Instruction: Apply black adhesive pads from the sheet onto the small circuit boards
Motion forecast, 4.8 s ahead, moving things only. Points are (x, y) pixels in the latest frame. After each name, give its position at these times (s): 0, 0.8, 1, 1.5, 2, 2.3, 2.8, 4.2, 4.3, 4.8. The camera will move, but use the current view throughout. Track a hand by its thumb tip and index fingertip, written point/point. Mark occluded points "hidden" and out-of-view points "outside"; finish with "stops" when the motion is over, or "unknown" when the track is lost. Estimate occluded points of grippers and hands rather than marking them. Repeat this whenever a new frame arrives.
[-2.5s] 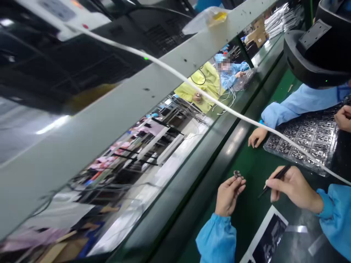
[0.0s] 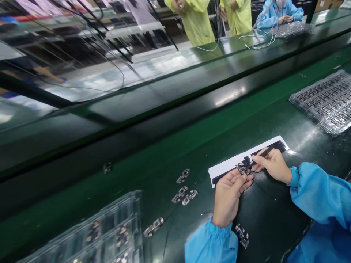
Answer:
black tweezers: (259, 155) (261, 156) (263, 158) (266, 157) (260, 163) (261, 162) (265, 159) (271, 162) (275, 162) (271, 148)
small circuit board: (244, 168) (244, 168) (243, 168) (242, 169) (243, 170) (243, 170) (242, 170) (162, 142) stops
right hand: (251, 157)/(254, 159) (249, 160)/(253, 161) (250, 163)/(252, 164) (255, 160)/(253, 160) (250, 168)/(250, 170) (251, 166)/(251, 169) (254, 162)/(252, 164) (259, 166)/(258, 160) (263, 163)/(262, 158) (259, 152)/(258, 154)

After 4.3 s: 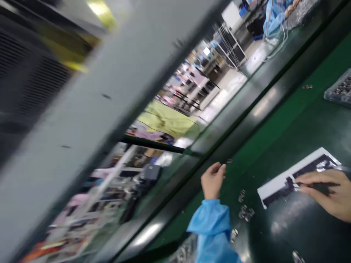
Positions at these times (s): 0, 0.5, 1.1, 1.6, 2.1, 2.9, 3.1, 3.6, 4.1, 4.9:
black tweezers: (317, 187) (309, 169) (301, 183) (282, 192) (282, 193) (282, 195) (282, 189) (314, 141) (327, 127) (305, 154)
white sheet of black adhesive pads: (297, 179) (290, 177) (317, 185) stops
small circuit board: (307, 87) (307, 87) (307, 87) (307, 87) (307, 87) (307, 87) (307, 87) (307, 87) (282, 108) (290, 173)
left hand: (225, 165)/(221, 163) (282, 215)/(275, 196) (280, 230)/(278, 220) (291, 228)/(286, 213) (290, 228)/(286, 214) (289, 227)/(286, 215) (289, 230)/(287, 216) (275, 133)/(274, 130) (277, 112)/(274, 115) (295, 177)/(293, 173)
right hand: (303, 188)/(300, 182) (296, 176)/(296, 175) (292, 194)/(295, 186) (275, 202)/(281, 196) (274, 204)/(282, 200) (273, 203)/(281, 200) (272, 198)/(280, 194) (303, 144)/(307, 146) (315, 130)/(316, 134) (293, 158)/(299, 158)

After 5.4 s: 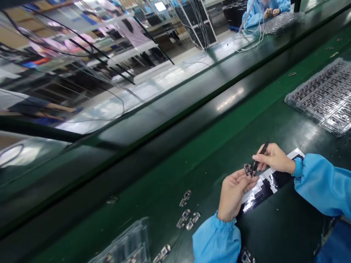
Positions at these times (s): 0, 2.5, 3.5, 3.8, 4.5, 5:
black tweezers: (261, 156) (262, 154) (236, 191) stops
small circuit board: (250, 169) (138, 177) stops
left hand: (254, 176)/(251, 170) (174, 155)/(169, 154) (240, 228)/(239, 212) stops
right hand: (250, 159)/(256, 160) (256, 159)/(258, 159) (228, 202)/(234, 196) (226, 204)/(234, 197) stops

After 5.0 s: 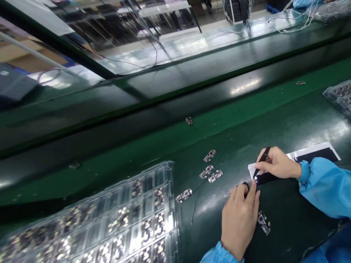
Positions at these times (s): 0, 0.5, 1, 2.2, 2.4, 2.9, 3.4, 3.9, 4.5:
black tweezers: (262, 161) (264, 156) (328, 114) (321, 118) (292, 131) (284, 138) (283, 137) (283, 138) (288, 136)
small circuit board: (300, 83) (300, 83) (300, 83) (292, 130) (280, 143) stops
left hand: (255, 194)/(255, 183) (254, 195)/(256, 184) (256, 133)/(254, 129) (275, 141)/(268, 144) (274, 151)/(268, 151) (277, 153)/(273, 152) (277, 155)/(272, 152) stops
right hand: (252, 168)/(258, 167) (253, 163)/(258, 163) (328, 110)/(318, 118) (318, 112)/(310, 122) (287, 126)/(286, 133) (276, 137)/(279, 141) (274, 139)/(278, 142) (273, 140)/(277, 142) (280, 138)/(281, 142)

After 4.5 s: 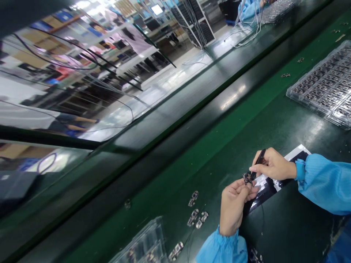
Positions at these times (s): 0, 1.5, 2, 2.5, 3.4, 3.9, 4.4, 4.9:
black tweezers: (258, 163) (261, 153) (257, 155) (260, 147) (243, 190) (244, 188) stops
small circuit board: (248, 178) (175, 159) (159, 177) (125, 217) stops
left hand: (254, 182)/(253, 179) (202, 215)/(199, 211) unknown
right hand: (248, 170)/(254, 170) (250, 161)/(255, 157) (250, 157)/(254, 158) (248, 154)/(253, 153) (231, 204)/(241, 193) (235, 203)/(243, 192) (234, 204)/(244, 194) (233, 198)/(242, 190)

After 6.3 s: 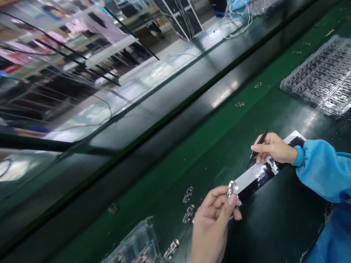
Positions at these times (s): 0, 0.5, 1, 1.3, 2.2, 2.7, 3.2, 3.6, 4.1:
black tweezers: (258, 148) (255, 153) (255, 154) (255, 155) (257, 159) (255, 149) (258, 148) (240, 166) (241, 166)
small circuit board: (234, 192) (247, 172) (248, 172) (247, 173) (247, 175) (171, 157) (166, 164) stops
left hand: (236, 196)/(231, 192) (251, 176)/(250, 172) (252, 176)/(250, 173) (252, 176)/(251, 173) (252, 177)/(251, 176) (181, 162)/(179, 159) (248, 209)/(250, 201) (245, 198)/(244, 184) (245, 197)/(245, 184)
right hand: (250, 149)/(255, 150) (245, 159)/(253, 158) (244, 161)/(253, 160) (244, 163)/(253, 161) (248, 170)/(252, 168) (245, 155)/(251, 156) (246, 156)/(250, 155) (230, 174)/(238, 170) (232, 175)/(238, 171)

